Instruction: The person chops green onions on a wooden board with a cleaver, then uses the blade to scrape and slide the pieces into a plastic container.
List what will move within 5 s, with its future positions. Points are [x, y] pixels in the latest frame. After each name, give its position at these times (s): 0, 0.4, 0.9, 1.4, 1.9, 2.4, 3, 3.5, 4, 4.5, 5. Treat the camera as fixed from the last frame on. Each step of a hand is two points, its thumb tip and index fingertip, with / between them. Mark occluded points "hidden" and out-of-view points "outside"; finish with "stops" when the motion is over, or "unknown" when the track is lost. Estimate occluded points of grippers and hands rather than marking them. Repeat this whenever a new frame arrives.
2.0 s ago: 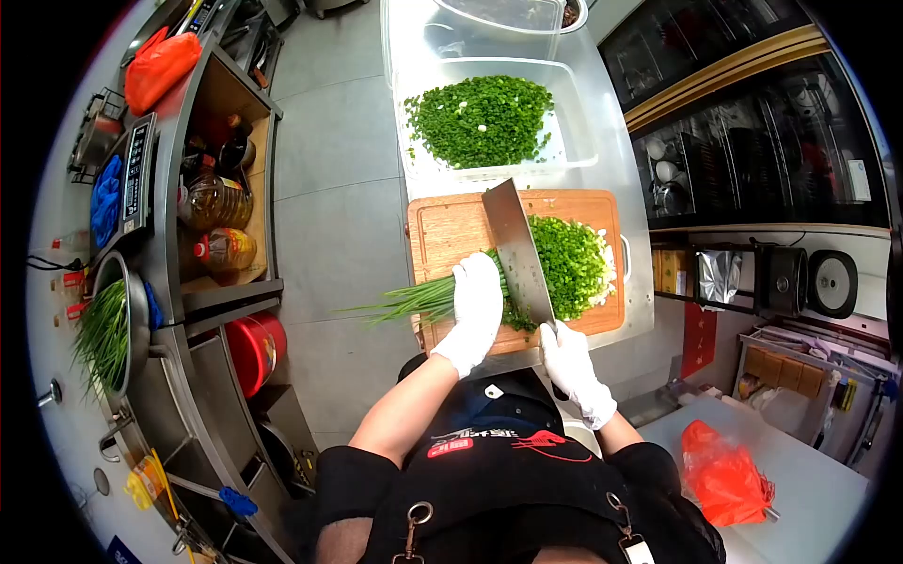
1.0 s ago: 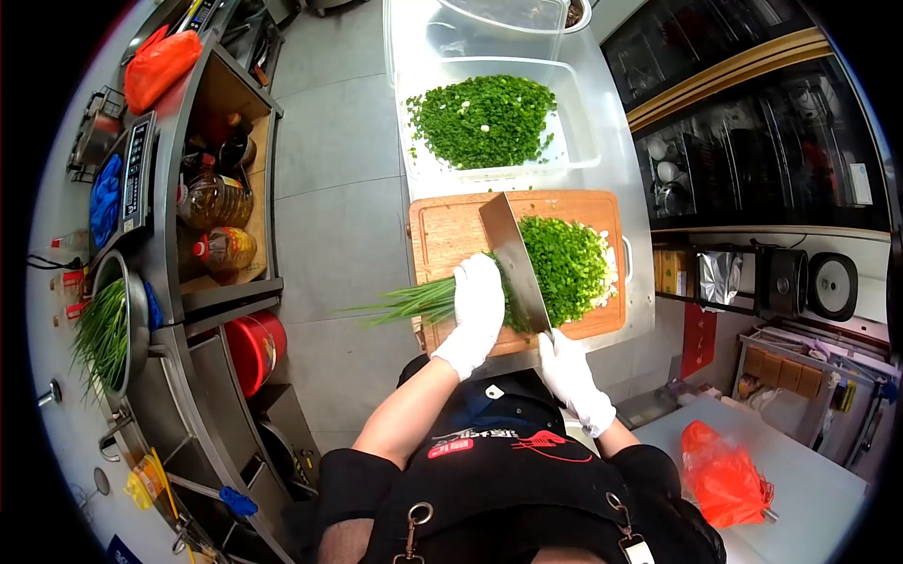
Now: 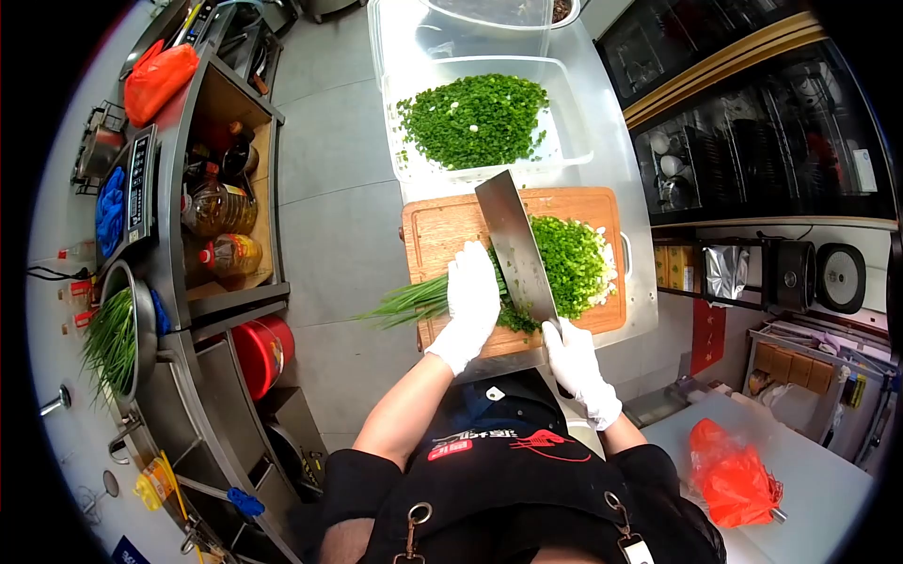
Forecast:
steel cleaver: [516, 248] [512, 256] [510, 257] [504, 240] [490, 249] [506, 254] [492, 242] [501, 259] [485, 246] [495, 259] [498, 244]
left hand: [482, 280]/[477, 244] [477, 276]/[468, 244] [476, 278]/[467, 251] [475, 277]/[465, 251] [476, 280]/[467, 251] [477, 282]/[468, 254] [476, 282]/[468, 254] [477, 281]/[468, 254] [468, 285]/[460, 258] stops
right hand: [545, 325]/[545, 332] [537, 328]/[538, 333] [539, 331]/[540, 337] [529, 311]/[530, 320] [516, 320]/[519, 328] [533, 329]/[534, 337] [516, 310]/[519, 318] [526, 330]/[529, 338] [511, 313]/[515, 323] [526, 330]/[528, 337] [518, 313]/[518, 328]

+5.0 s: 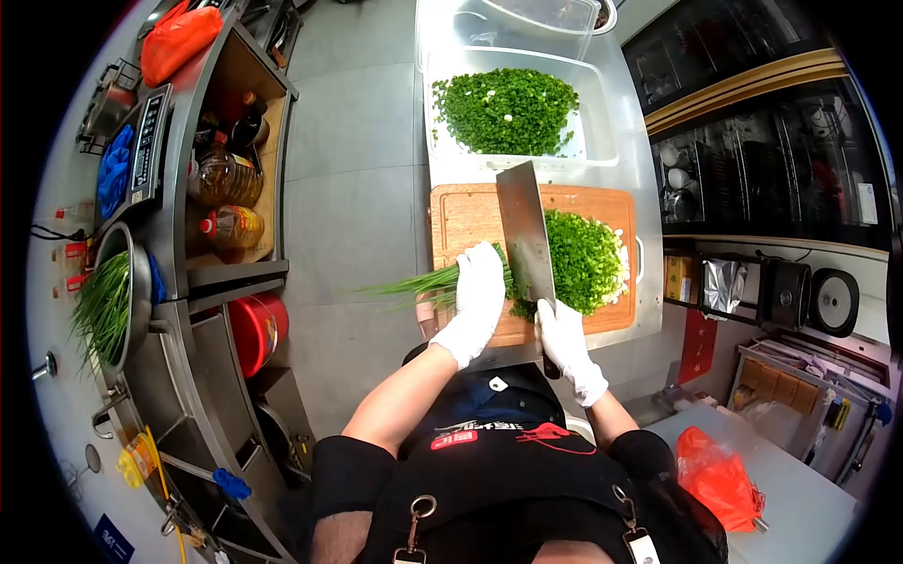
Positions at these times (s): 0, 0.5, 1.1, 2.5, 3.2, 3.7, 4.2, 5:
steel cleaver: [526, 234] [513, 251] [540, 236] [524, 248] [523, 246] [532, 234] [519, 241] [516, 247]
right hand: [542, 303]/[538, 319] [533, 320]/[536, 329] [562, 309]/[559, 318] [546, 318]/[546, 321] [547, 316]/[546, 322] [543, 302]/[539, 316] [540, 311]/[541, 319] [539, 316]/[541, 320]

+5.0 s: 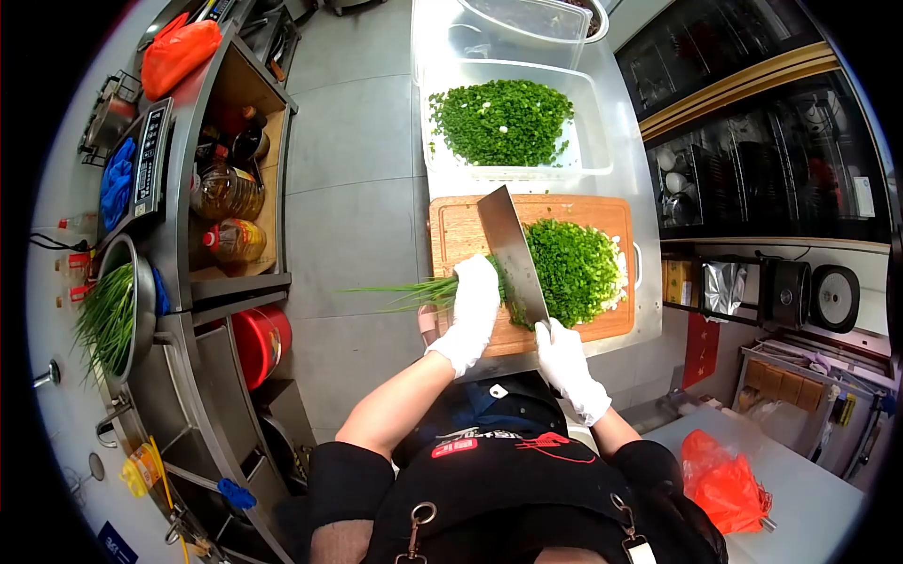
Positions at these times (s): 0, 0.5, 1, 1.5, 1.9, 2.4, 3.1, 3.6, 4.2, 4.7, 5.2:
steel cleaver: [514, 257] [529, 244] [524, 256] [511, 240] [524, 251] [521, 238] [518, 243] [517, 259] [522, 248] [500, 246] [532, 252]
right hand: [538, 324]/[540, 328] [541, 307]/[540, 325] [545, 325]/[546, 327] [531, 306]/[535, 314] [546, 321]/[544, 327] [538, 308]/[536, 316] [534, 310]/[534, 319] [536, 328]/[537, 334] [536, 318]/[535, 327] [519, 313]/[524, 322] [552, 325]/[552, 329]

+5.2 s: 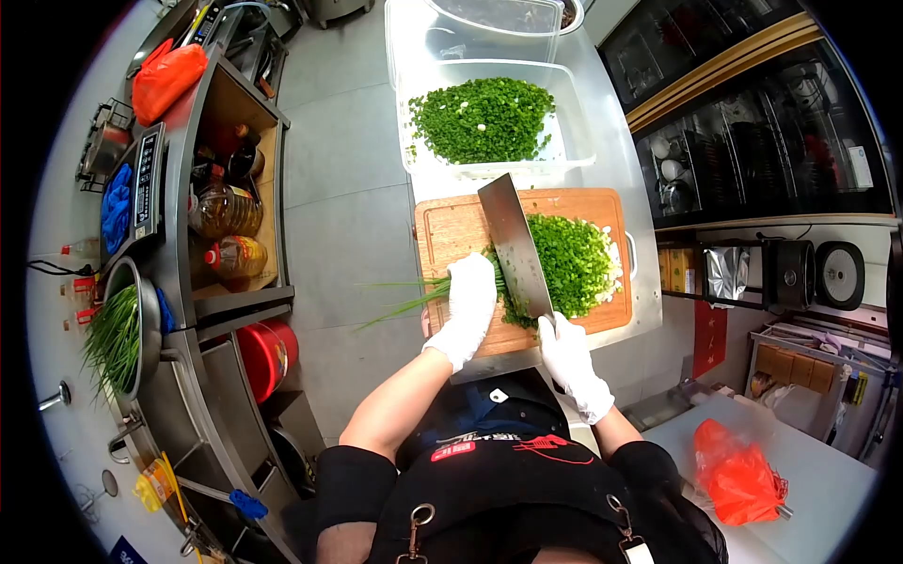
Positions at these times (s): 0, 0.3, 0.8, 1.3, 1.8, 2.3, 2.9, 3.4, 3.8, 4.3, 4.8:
steel cleaver: [516, 248] [508, 254] [507, 256] [507, 254] [502, 259] [506, 245] [494, 250] [502, 252] [490, 239] [510, 246] [502, 254]
left hand: [480, 274]/[473, 270] [479, 274]/[474, 273] [485, 305]/[474, 250] [485, 298]/[473, 262] [479, 293]/[473, 262] [475, 292]/[472, 261] [474, 291]/[472, 262] [475, 292]/[473, 262] [478, 292]/[475, 262] [483, 290]/[481, 262] [477, 297]/[479, 271]
right hand: [542, 320]/[543, 324] [531, 323]/[532, 329] [531, 322]/[532, 327] [534, 323]/[533, 327] [532, 327]/[535, 332] [529, 314]/[527, 320] [517, 315]/[523, 324] [528, 322]/[530, 330] [509, 306]/[514, 314] [535, 314]/[536, 322] [527, 318]/[533, 326]

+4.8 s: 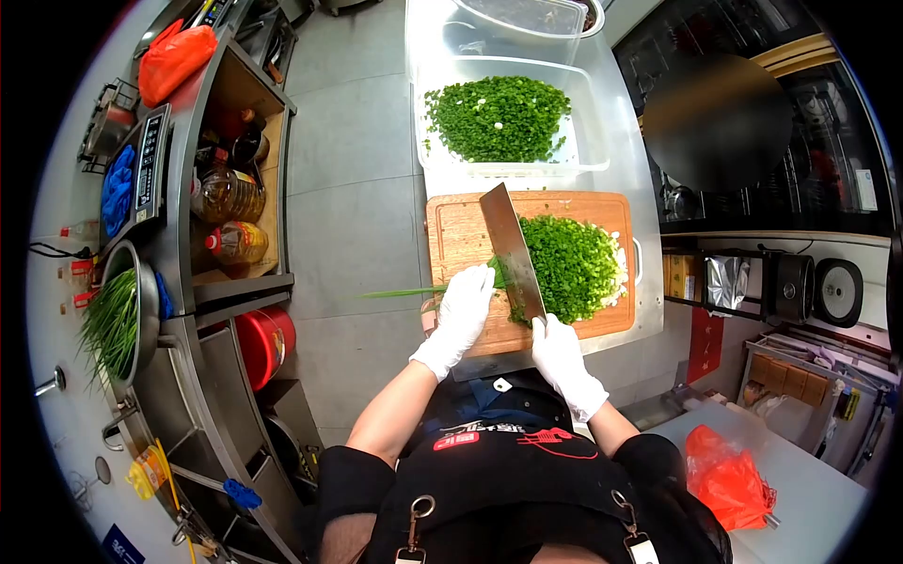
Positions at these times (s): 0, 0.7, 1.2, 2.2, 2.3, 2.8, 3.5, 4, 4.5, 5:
steel cleaver: [514, 254] [511, 252] [516, 238] [520, 243] [517, 246] [504, 241] [496, 243] [505, 246] [509, 235] [498, 249]
right hand: [535, 319]/[540, 328] [537, 320]/[538, 323] [534, 307]/[532, 319] [544, 313]/[542, 320] [542, 315]/[542, 320] [526, 307]/[533, 316] [520, 309]/[529, 319] [533, 313]/[535, 317] [527, 298]/[529, 309] [526, 314]/[531, 319]

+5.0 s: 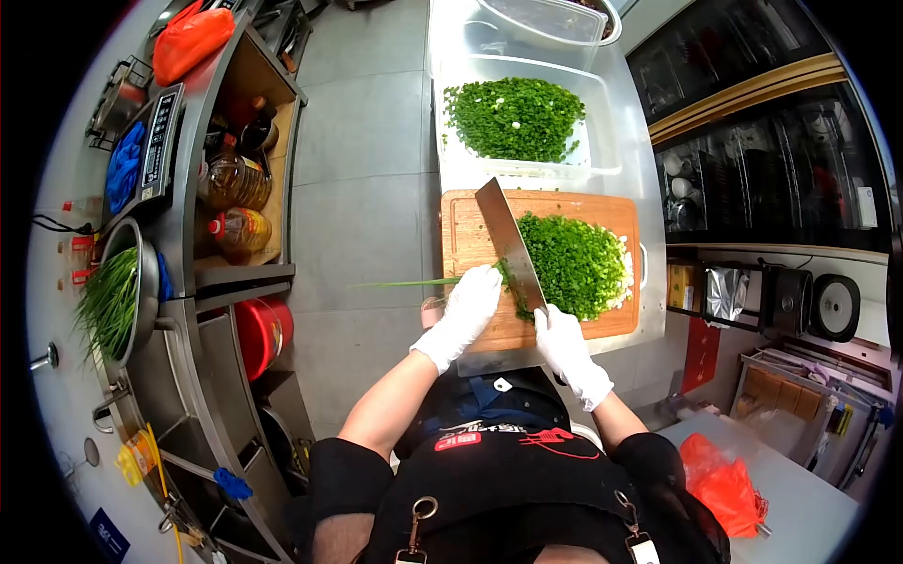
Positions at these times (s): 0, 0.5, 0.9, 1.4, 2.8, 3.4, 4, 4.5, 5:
steel cleaver: [511, 245] [531, 233] [522, 244] [521, 228] [517, 233] [527, 242] [520, 228] [515, 242] [521, 245]
right hand: [536, 310]/[540, 316] [548, 300]/[544, 307] [543, 312]/[546, 315] [540, 293]/[538, 301] [537, 296]/[537, 304] [552, 309]/[550, 313] [540, 292]/[541, 299] [537, 309]/[542, 315] [547, 314]/[548, 318]

